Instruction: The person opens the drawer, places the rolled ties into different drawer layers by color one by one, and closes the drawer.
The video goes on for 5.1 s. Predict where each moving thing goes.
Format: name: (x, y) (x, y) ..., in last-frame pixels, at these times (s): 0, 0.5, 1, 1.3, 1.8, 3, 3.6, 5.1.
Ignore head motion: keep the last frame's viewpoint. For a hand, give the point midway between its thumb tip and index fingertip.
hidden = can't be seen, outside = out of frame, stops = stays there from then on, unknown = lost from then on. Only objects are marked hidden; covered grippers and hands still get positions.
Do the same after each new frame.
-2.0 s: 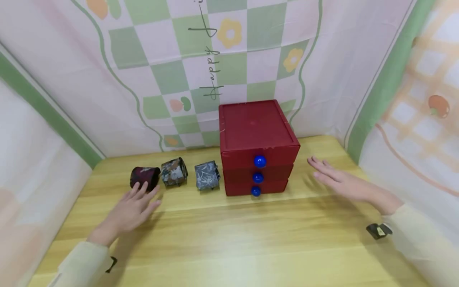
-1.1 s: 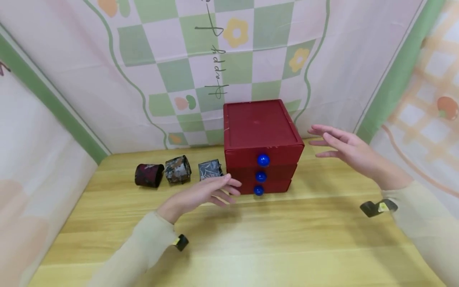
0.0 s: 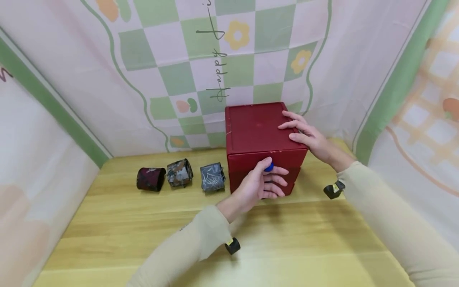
red plastic drawer with blue knob: (267, 159) (267, 159) (267, 159) (266, 159) (267, 160) (268, 164) (268, 166) (270, 169)
left hand: (289, 166) (289, 168) (289, 168) (288, 168) (289, 169) (290, 177) (291, 179) (292, 185)

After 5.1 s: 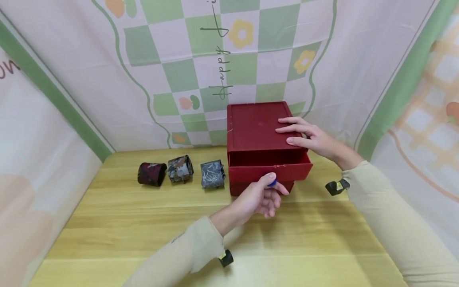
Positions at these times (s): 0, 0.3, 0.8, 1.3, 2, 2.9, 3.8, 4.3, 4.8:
red plastic drawer with blue knob: (270, 168) (271, 170) (272, 173) (272, 176) (274, 179) (275, 185) stops
left hand: (291, 184) (292, 188) (293, 194) (293, 198) (295, 207) (299, 226) (297, 228) (299, 257) (250, 233)

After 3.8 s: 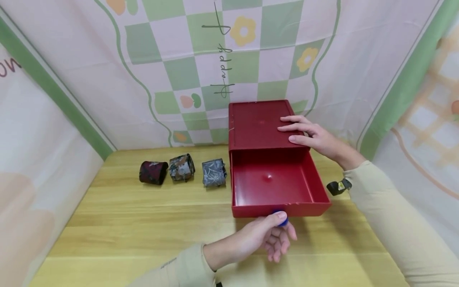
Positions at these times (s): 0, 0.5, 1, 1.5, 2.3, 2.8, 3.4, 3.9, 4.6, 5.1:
rolled dark burgundy tie: (153, 172) (153, 172) (153, 172) (153, 172) (153, 172) (153, 172) (160, 178) (158, 179) (160, 181) (161, 183)
left hand: (299, 227) (301, 257) (252, 232) (184, 117) (152, 141) (157, 153) (163, 163) (159, 164) (159, 165) (166, 167)

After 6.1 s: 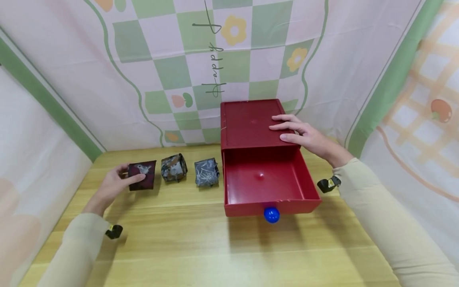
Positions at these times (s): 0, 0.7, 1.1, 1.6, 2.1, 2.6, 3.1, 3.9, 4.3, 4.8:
rolled dark burgundy tie: (142, 175) (142, 170) (157, 163) (173, 159) (185, 157) (203, 150) (232, 156) (259, 176) (262, 180) (268, 185)
left hand: (145, 170) (146, 165) (162, 156) (179, 153) (191, 151) (208, 138) (240, 146) (266, 168) (267, 172) (268, 173)

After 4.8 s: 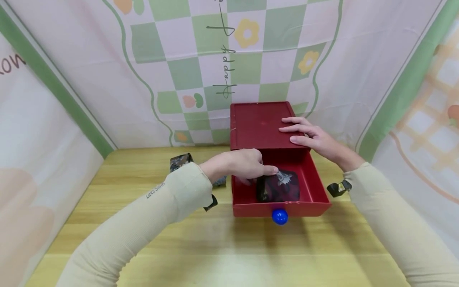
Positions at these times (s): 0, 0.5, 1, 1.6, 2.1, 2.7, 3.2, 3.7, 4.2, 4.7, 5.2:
red plastic drawer with blue knob: (278, 206) (278, 206) (278, 206) (278, 206) (278, 206) (278, 206) (279, 203) (279, 201) (277, 188) (276, 180) (274, 172)
left hand: (278, 174) (279, 170) (283, 170) (282, 169) (302, 257) (311, 221) (314, 218) (311, 218) (307, 208) (305, 200) (301, 189)

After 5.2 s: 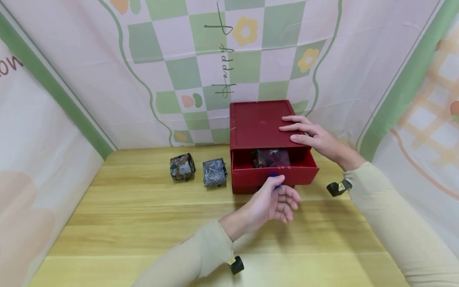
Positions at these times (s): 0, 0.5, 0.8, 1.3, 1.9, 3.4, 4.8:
red plastic drawer with blue knob: (274, 171) (272, 165) (271, 162) (269, 156) stops
left hand: (301, 188) (299, 180) (298, 177) (296, 170) (295, 167) (294, 175) (286, 185)

